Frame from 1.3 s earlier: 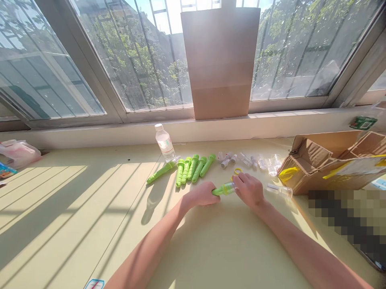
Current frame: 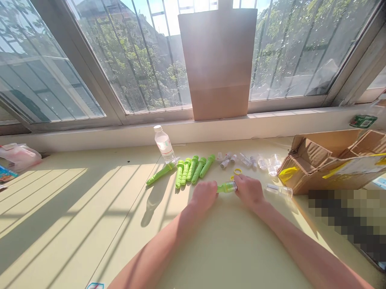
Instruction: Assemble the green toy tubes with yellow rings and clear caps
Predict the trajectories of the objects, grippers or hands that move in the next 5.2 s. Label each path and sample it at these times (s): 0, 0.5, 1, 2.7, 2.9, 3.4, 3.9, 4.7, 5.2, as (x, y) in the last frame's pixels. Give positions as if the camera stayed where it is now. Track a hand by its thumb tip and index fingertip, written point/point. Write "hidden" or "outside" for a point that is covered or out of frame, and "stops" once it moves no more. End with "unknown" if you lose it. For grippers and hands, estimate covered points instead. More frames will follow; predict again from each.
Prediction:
green toy tube: (215, 190) (216, 195) (215, 192) (215, 191) (215, 196) (215, 192) (215, 191) (210, 189) (183, 182)
clear plastic cap: (233, 186) (233, 188) (233, 187) (233, 186) (233, 189) (233, 187) (234, 188) (234, 184) (207, 171)
left hand: (213, 193)/(212, 193) (217, 204)/(212, 205) unknown
right hand: (241, 186)/(237, 186) (236, 178)/(239, 186) (242, 186)/(239, 187) (240, 184)/(237, 186) (236, 177)/(239, 187) (241, 186)/(238, 186) (239, 188)/(238, 188) (238, 185)/(232, 172) (233, 183)/(232, 180)

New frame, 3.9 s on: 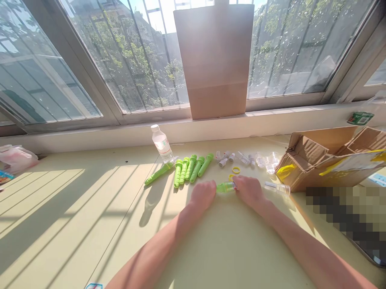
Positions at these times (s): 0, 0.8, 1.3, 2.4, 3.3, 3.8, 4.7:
green toy tube: (213, 190) (208, 188) (181, 181) (153, 187) stops
clear plastic cap: (232, 186) (232, 183) (204, 170) (172, 168) stops
green toy tube: (177, 175) (177, 175) (177, 175) (177, 175) (175, 180) (195, 184) (203, 185)
left hand: (210, 190)/(211, 190) (215, 192)/(229, 181) (194, 181)/(198, 170) (169, 177)/(169, 169) (174, 183)/(173, 181) (194, 191)/(198, 190) (203, 188)/(208, 184)
right hand: (237, 186)/(237, 186) (237, 184)/(231, 171) (231, 182)/(231, 179) (232, 183)/(231, 182) (232, 182)/(231, 182) (230, 185)/(228, 184) (230, 182)/(228, 187)

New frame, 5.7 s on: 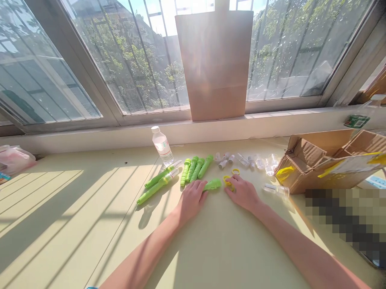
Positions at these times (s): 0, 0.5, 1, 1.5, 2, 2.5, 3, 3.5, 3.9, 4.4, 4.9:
left hand: (206, 192)/(209, 185) (206, 192)/(211, 187) (206, 192)/(212, 187) (207, 192)/(213, 188) (204, 195)/(214, 190) (203, 196)/(215, 190) (203, 196)/(215, 190) (203, 196)/(216, 190) (202, 195)/(214, 189) stops
right hand: (228, 187)/(226, 184) (226, 181)/(226, 179) (224, 184)/(224, 179) (223, 187)/(225, 185) (221, 188)/(226, 185) stops

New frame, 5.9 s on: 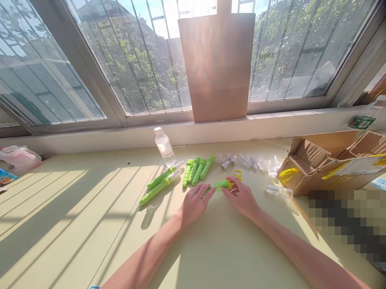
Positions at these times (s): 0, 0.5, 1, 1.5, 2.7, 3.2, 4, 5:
left hand: (205, 194)/(215, 189) (203, 194)/(214, 189) (206, 194)/(215, 190) (204, 194)/(216, 189) (211, 195)/(217, 190) stops
right hand: (223, 189)/(225, 181) (223, 190)/(222, 176) (223, 190)/(221, 178) (223, 190)/(225, 182) (221, 193)/(230, 188) stops

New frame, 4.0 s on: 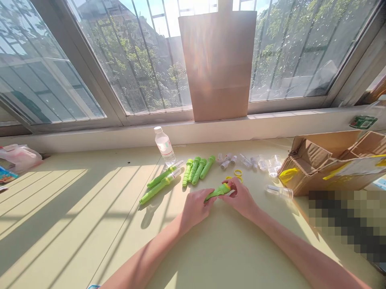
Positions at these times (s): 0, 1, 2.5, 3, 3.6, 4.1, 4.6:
left hand: (213, 198)/(215, 193) (214, 196)/(216, 194) (211, 194)/(211, 189) (212, 194)/(211, 191) (212, 192)/(211, 193) (212, 189)/(211, 194) (214, 196)/(210, 191)
right hand: (220, 195)/(230, 190) (220, 194)/(230, 189) (223, 189)/(233, 187) (223, 190)/(232, 186) (222, 191)/(231, 185) (222, 191)/(232, 187) (225, 188)/(232, 186)

